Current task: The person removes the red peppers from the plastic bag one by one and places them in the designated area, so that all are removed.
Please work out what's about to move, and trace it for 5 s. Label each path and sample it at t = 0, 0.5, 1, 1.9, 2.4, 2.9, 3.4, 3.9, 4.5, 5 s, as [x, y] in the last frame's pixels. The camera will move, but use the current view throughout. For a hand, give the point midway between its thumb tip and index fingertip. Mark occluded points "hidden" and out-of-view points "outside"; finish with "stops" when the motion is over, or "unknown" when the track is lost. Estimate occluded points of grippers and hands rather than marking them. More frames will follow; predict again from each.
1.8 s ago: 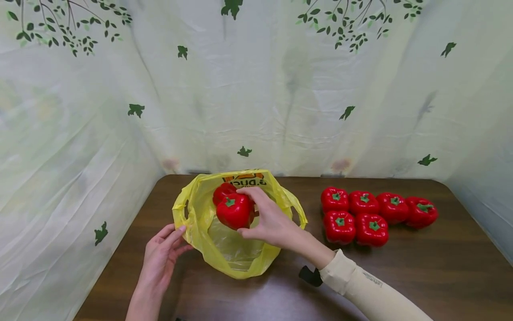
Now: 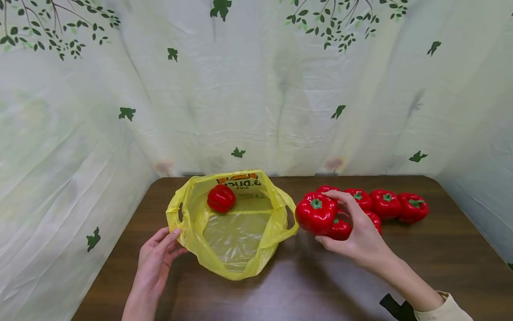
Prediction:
red bell pepper: [316, 213] [353, 215] [392, 215] [408, 228] [402, 230] [400, 230] [400, 229] [399, 230] stops
right hand: [313, 217] [352, 217] [389, 219] [403, 228] [395, 232] [393, 231] [396, 229] [395, 228] [400, 220] [388, 212]

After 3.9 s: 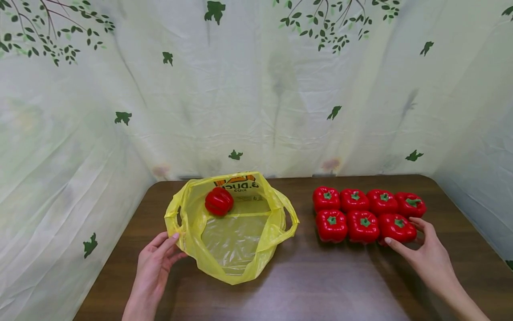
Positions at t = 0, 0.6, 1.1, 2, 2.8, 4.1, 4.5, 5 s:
right hand: [393, 227] [397, 219] [385, 212] [309, 212] [240, 205] [210, 197] [212, 198] [213, 204]

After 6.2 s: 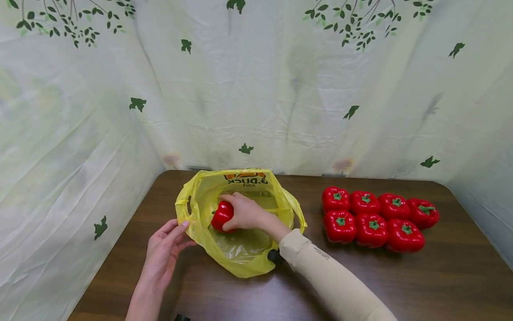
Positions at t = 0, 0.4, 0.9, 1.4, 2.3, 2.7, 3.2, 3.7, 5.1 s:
red bell pepper: [224, 215] [224, 212] [228, 214] [240, 215] [267, 221] [288, 222] [315, 224] [352, 224] [447, 229]
right hand: [214, 212] [215, 211] [219, 212] [235, 214] [263, 221] [283, 223] [312, 225] [351, 223] [440, 229]

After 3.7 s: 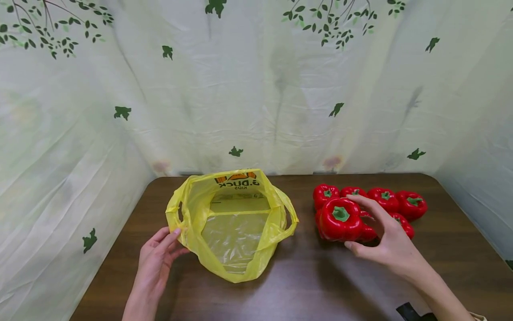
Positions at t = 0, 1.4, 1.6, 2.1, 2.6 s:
red bell pepper: [341, 220] [433, 219] [440, 221] [437, 231] [429, 234]
right hand: [340, 219] [427, 219] [433, 219] [429, 230] [421, 232]

